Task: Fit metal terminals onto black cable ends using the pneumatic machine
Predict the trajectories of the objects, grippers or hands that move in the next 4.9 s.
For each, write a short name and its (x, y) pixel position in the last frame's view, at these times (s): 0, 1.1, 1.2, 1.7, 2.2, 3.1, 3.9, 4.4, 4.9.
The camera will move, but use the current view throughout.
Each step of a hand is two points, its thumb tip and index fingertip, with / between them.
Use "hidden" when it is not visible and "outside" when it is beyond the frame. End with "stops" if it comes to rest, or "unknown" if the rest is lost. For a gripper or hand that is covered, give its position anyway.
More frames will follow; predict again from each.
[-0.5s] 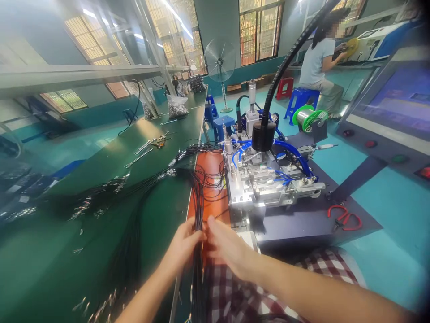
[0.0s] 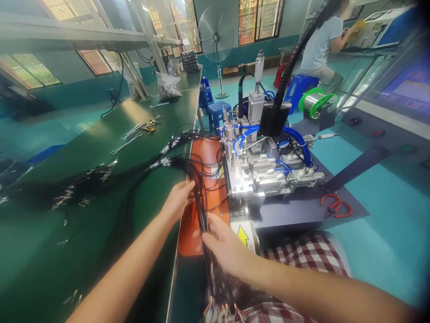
single black cable: hidden (213, 227) (212, 224) (213, 222) (226, 221) (232, 214) (225, 215) (226, 216) (225, 212)
left hand: (198, 180)/(200, 182) (210, 205)/(209, 210) (208, 199)/(208, 203) (209, 197)/(209, 198) (224, 206)/(223, 203) (247, 213)/(245, 218) (238, 211)/(236, 214) (235, 209)/(234, 205) (235, 210)/(233, 217)
right hand: (202, 236)/(193, 223) (236, 254)/(222, 256) (240, 252)/(224, 254) (246, 259)/(232, 253) (249, 238)/(242, 231) (254, 214)/(253, 214) (247, 214)/(245, 212) (236, 210)/(239, 215) (240, 204)/(241, 212)

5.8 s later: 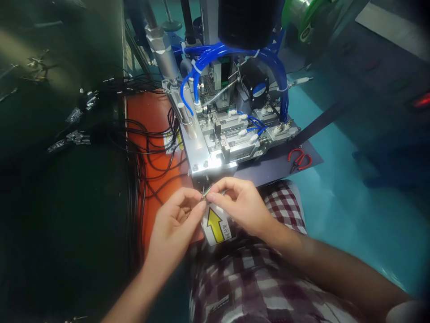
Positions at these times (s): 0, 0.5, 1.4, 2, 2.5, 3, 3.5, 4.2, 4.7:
right hand: (206, 197)/(208, 200) (207, 206)/(210, 214) (207, 200)/(212, 202) (213, 195)/(214, 198) (209, 200)/(213, 202) (208, 201)/(212, 204) (210, 198)/(212, 201) (213, 198)/(216, 203) (210, 198)/(212, 200)

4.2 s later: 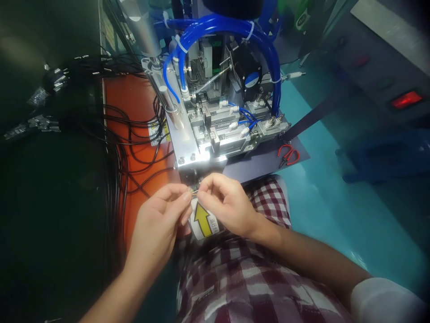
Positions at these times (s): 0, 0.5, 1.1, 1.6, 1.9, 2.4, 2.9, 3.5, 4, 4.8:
single black cable: (181, 199) (180, 200) (179, 202) (180, 202) (179, 201) (187, 192) (194, 186) (194, 184) stops
left hand: (194, 192)/(188, 198) (195, 191)/(189, 202) (195, 194)/(190, 204) (197, 195)/(192, 204) (195, 194)/(191, 202) (198, 189)/(197, 189) (194, 192)/(202, 184) stops
right hand: (200, 192)/(203, 198) (196, 192)/(199, 194) (194, 193)/(201, 198) (198, 191)/(201, 199) (198, 189)/(204, 198) (209, 176)/(216, 184) (208, 176)/(216, 184) (207, 176)/(214, 183) (206, 176)/(214, 183) (210, 175)/(214, 183)

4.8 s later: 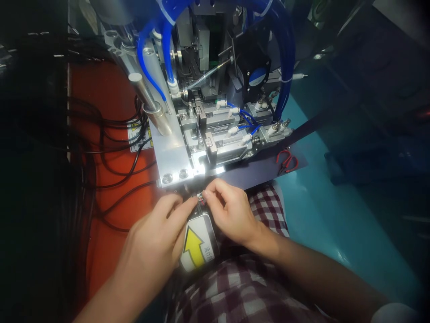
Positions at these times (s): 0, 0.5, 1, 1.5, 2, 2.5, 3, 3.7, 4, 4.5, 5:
single black cable: (185, 202) (185, 201) (186, 201) (187, 200) (186, 200) (186, 200) (186, 200) (183, 200) (182, 202) (182, 201) (172, 216)
left hand: (183, 214)/(193, 200) (183, 215)/(194, 201) (183, 214)/(193, 200) (186, 215)/(195, 201) (187, 215)/(195, 202) (186, 214)/(195, 202) (179, 215)/(189, 205) (174, 215)/(189, 204) (174, 215)/(192, 205) (172, 215)/(190, 203) (147, 231)/(159, 227)
right hand: (205, 191)/(210, 201) (202, 191)/(210, 203) (201, 190)/(210, 201) (207, 202)/(207, 210) (205, 197)/(210, 201) (201, 192)/(206, 197) (200, 191)/(206, 198) (202, 186)/(208, 204) (203, 190)/(208, 203) (203, 186)/(209, 202) (211, 182)/(209, 199)

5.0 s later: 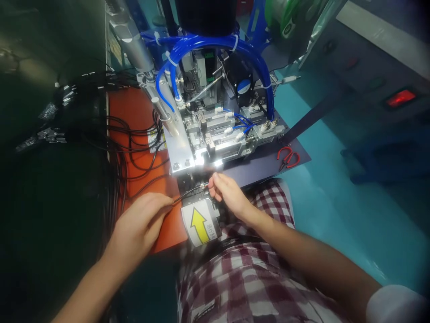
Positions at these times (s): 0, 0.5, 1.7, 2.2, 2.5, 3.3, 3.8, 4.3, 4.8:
single black cable: (181, 198) (179, 197) (177, 203) (175, 208) (174, 212) (177, 197) stops
left hand: (163, 209)/(172, 207) (158, 207)/(171, 200) (163, 220)/(167, 206) unknown
right hand: (211, 172)/(211, 188) (205, 180)/(210, 190) (202, 191)/(210, 194) unknown

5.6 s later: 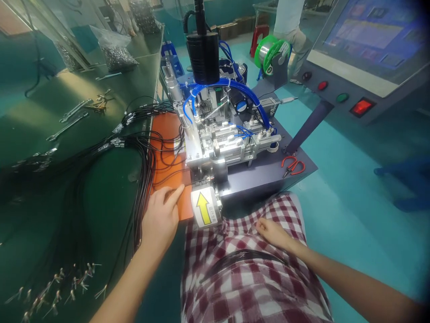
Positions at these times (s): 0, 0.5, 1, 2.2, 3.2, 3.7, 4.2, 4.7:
single black cable: (187, 186) (183, 174) (180, 169) (164, 178) (169, 183) (166, 191) (148, 178) (148, 178)
single black cable: hidden hidden hidden hidden hidden hidden (148, 204) (136, 178)
left hand: (170, 202)/(181, 188) (171, 191)/(178, 179) (169, 188)/(177, 176) (136, 194)/(145, 183) (154, 202)/(150, 196) (132, 212)/(148, 195) (150, 211)/(162, 207) (145, 187)/(140, 178)

